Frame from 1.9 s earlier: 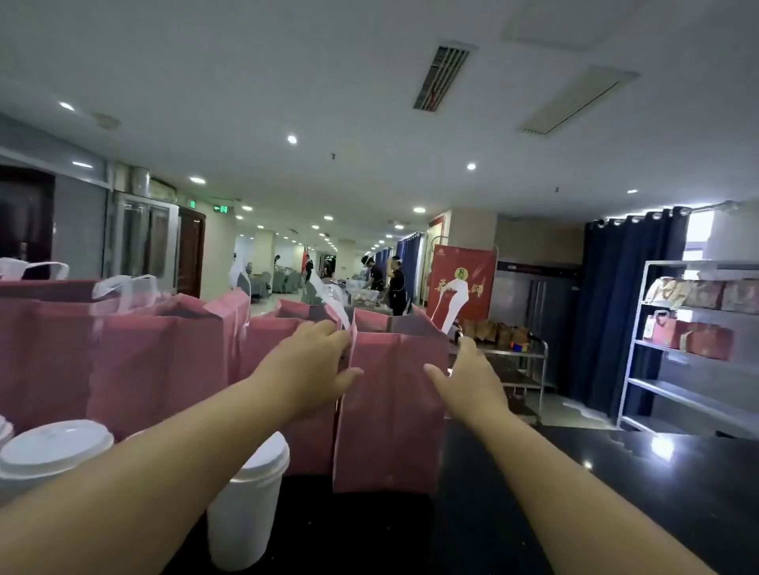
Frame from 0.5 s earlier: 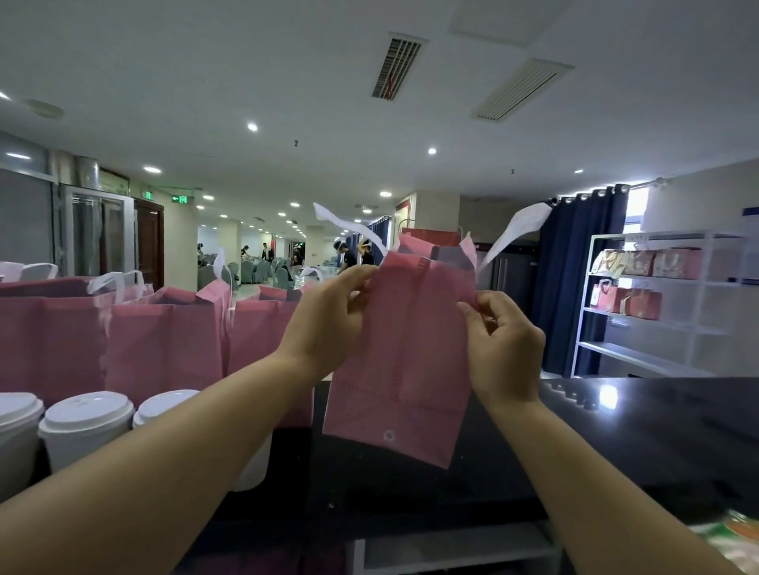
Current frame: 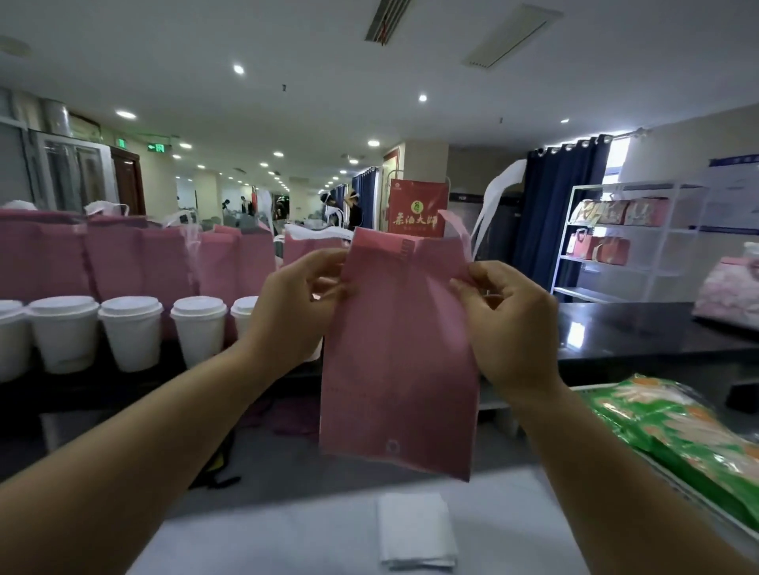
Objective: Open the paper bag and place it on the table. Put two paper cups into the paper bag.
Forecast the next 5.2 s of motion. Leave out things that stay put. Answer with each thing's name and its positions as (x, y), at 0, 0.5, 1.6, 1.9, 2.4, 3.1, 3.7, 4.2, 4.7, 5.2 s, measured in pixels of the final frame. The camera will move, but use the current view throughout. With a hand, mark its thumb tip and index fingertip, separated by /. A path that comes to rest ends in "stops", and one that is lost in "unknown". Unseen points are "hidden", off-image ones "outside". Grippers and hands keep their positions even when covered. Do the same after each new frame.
pink cat-print bag with white handles: (401, 353) (241, 538) (195, 527) (194, 535) (187, 508) (187, 508) (187, 508) (219, 570) outside outside
white lidded paper cup: (312, 349) (312, 349) (312, 349) (312, 349) (312, 349) (310, 328) (216, 329) (157, 455) (136, 526) (132, 549)
left hand: (349, 285)/(365, 249) (119, 550)/(89, 503) (78, 479)/(61, 485) (65, 472)/(50, 482) (174, 336)/(169, 338) (207, 305)/(203, 304) (95, 376)/(106, 377) (78, 515)/(102, 462) outside/(84, 431) outside/(83, 427)
right hand: (453, 278)/(453, 264) (276, 477)/(267, 471) (235, 452)/(224, 456) (258, 426)/(251, 450) (298, 308)/(304, 308) (291, 309)/(308, 294) (231, 296)/(237, 287) (142, 467)/(135, 388) (124, 550)/(108, 479) (122, 570)/(92, 511)

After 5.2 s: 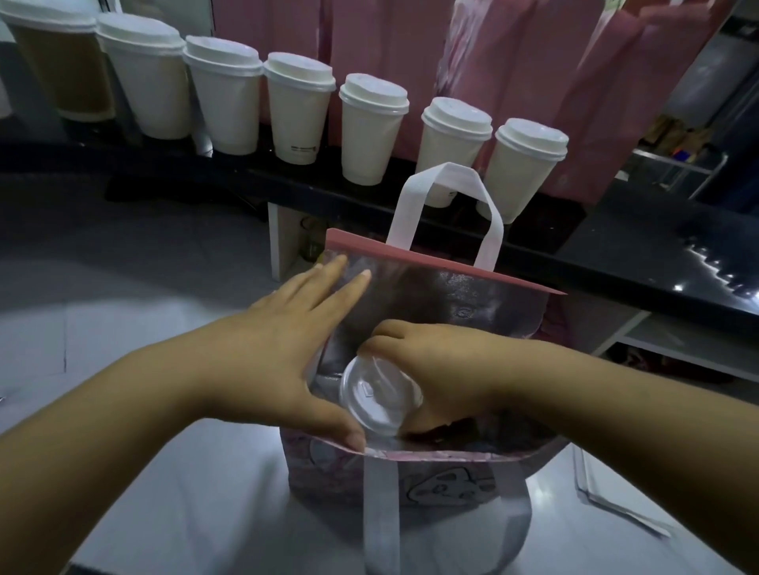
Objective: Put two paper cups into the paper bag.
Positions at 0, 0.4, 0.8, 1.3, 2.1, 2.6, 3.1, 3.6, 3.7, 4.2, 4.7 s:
pink cat-print bag with white handles: (421, 451) (421, 449) (422, 457) (455, 301) (455, 301) (455, 301) (455, 301) (454, 427) (456, 429) (448, 413) (460, 412)
white lidded paper cup: (379, 394) (379, 389) (377, 402) (380, 392) hidden hidden (400, 395) stops
white lidded paper cup: (521, 171) (521, 171) (521, 171) (521, 171) (521, 171) (552, 157) (578, 179) (473, 359) (469, 368) (446, 407) (444, 401)
left hand: (365, 455)/(378, 263) (363, 460)/(375, 264) (369, 469)/(381, 266) (389, 390)/(376, 247) (535, 132)/(517, 114) (555, 118)/(522, 106) (464, 292)/(447, 256) (410, 424)/(442, 256) (414, 441)/(447, 260) (419, 453)/(442, 249) (418, 419)/(421, 230)
right hand: (390, 427)/(350, 346) (390, 423)/(352, 340) (385, 430)/(351, 363) (392, 411)/(366, 346) (532, 141)/(557, 100) (559, 127)/(577, 113) (679, 161)/(627, 91) (477, 395)/(463, 310) (478, 403)/(460, 325) (472, 418)/(456, 362) (452, 411)/(428, 358)

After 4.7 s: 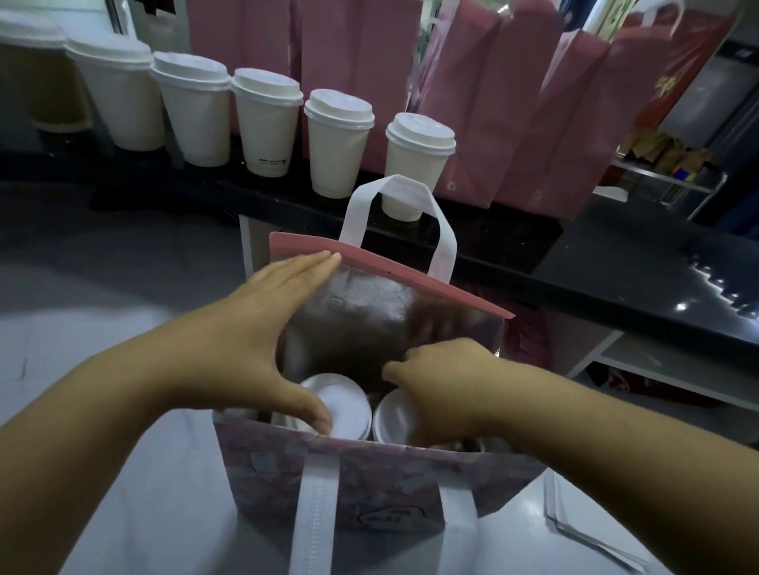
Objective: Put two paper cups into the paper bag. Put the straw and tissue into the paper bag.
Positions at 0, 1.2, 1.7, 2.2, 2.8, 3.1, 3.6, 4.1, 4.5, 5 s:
pink cat-print bag with white handles: (377, 433) (378, 402) stops
pair of wrapped black straws: hidden hidden outside outside outside outside (324, 471) (700, 479) (624, 460) (575, 449)
white tissues: hidden hidden hidden hidden hidden hidden hidden (614, 511) (614, 511) (593, 498)
left hand: (333, 440)/(350, 243) outside outside outside outside outside (283, 535)/(284, 527) (662, 515)/(684, 530) (607, 484)/(603, 476) (567, 475)/(559, 468)
right hand: (400, 431)/(382, 374) outside outside outside outside outside outside outside (669, 514)/(676, 523) (622, 514)/(638, 497)

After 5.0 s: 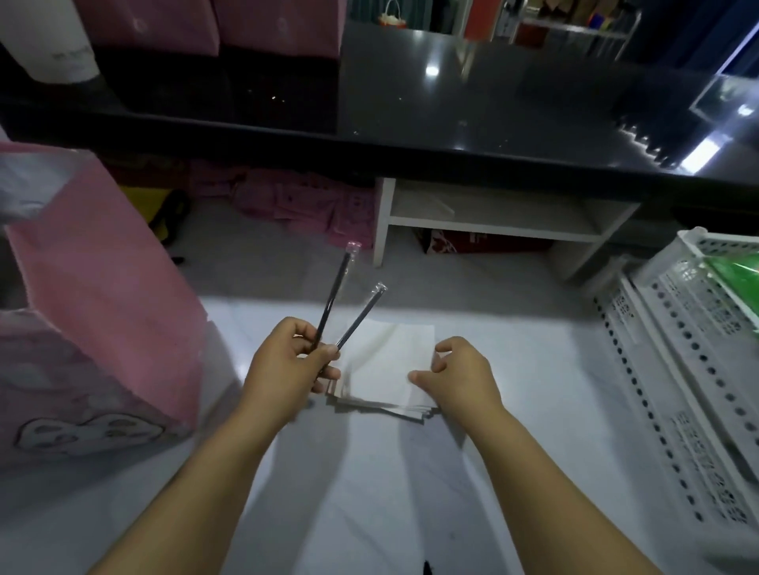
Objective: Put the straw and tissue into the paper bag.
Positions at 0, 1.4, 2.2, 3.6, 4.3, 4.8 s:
pair of wrapped black straws: (337, 320) (349, 321) (349, 226) outside outside outside
white tissues: (388, 364) (381, 378) (422, 286) hidden hidden hidden
left hand: (330, 348)/(316, 343) (353, 359)/(348, 358) (325, 264)/(343, 279) outside outside outside
right hand: (410, 371)/(433, 351) (425, 353)/(437, 358) (461, 265)/(457, 265) outside unknown

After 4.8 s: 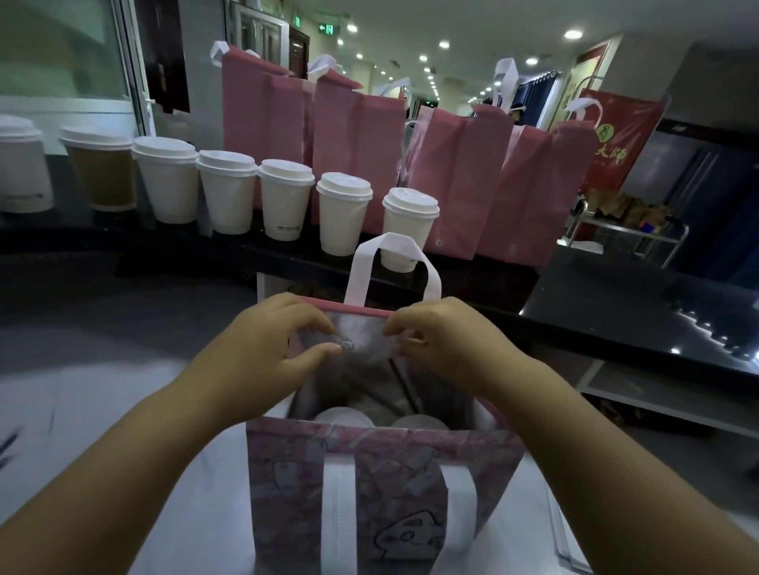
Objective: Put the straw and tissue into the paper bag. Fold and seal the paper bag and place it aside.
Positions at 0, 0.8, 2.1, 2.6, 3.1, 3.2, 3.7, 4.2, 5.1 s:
pink cat-print bag with white handles: (382, 456) (376, 445) (374, 452) (374, 457) (375, 462) (376, 463) (374, 462) (365, 464) (500, 338)
left hand: (340, 346)/(341, 333) (342, 419)/(325, 351) (319, 386)/(357, 345) (301, 411)/(318, 390) (374, 388)/(362, 360) (377, 389)/(364, 360) (348, 376)/(344, 362) (338, 383)/(333, 370) (441, 223)/(451, 208)
right hand: (388, 346)/(379, 330) (479, 452)/(461, 407) (459, 401)/(449, 380) (455, 417)/(439, 394) (399, 383)/(405, 361) (386, 387)/(398, 361) (427, 395)/(434, 377) (445, 403)/(448, 399) (654, 266)/(656, 258)

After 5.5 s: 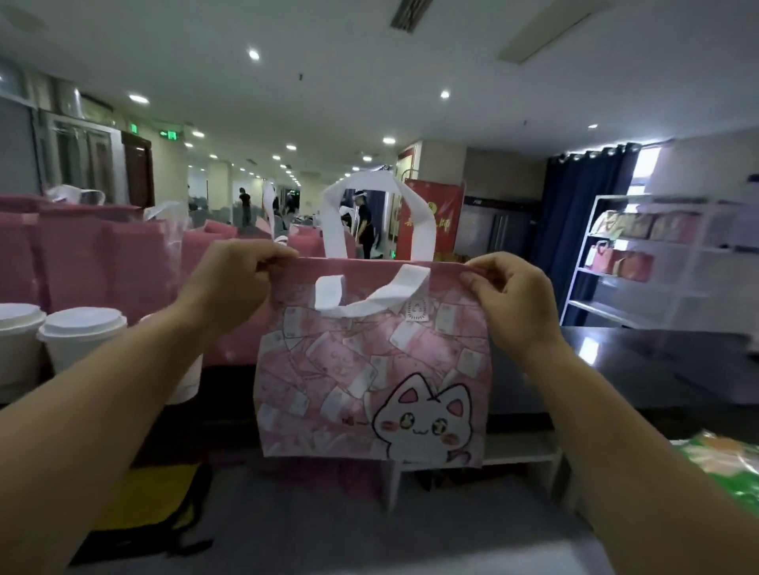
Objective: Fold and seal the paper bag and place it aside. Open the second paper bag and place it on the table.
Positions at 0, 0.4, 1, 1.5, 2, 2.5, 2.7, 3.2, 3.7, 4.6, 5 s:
pink cat-print bag with white handles: (374, 362) (442, 346) (433, 345) (418, 323) (427, 309) stops
pink cat-print bag with white handles: (305, 243) (305, 243) (305, 243) (305, 243) (305, 243) (316, 268) (324, 264) (360, 280) hidden hidden hidden
left hand: (264, 265)/(293, 247) (392, 289)/(390, 270) (423, 348)/(421, 306) (404, 322)/(402, 299) (341, 301)/(331, 292) (302, 260)/(295, 231) (306, 257)/(288, 227) (328, 246)/(327, 250) (276, 280)/(288, 274) outside outside
right hand: (463, 272)/(462, 266) (514, 265)/(512, 264) (452, 279)/(455, 274) (430, 266)/(433, 257) (358, 261)/(362, 255) (345, 249)/(354, 247) (360, 240)/(363, 240) (390, 228)/(386, 230) (397, 254)/(392, 255) outside outside

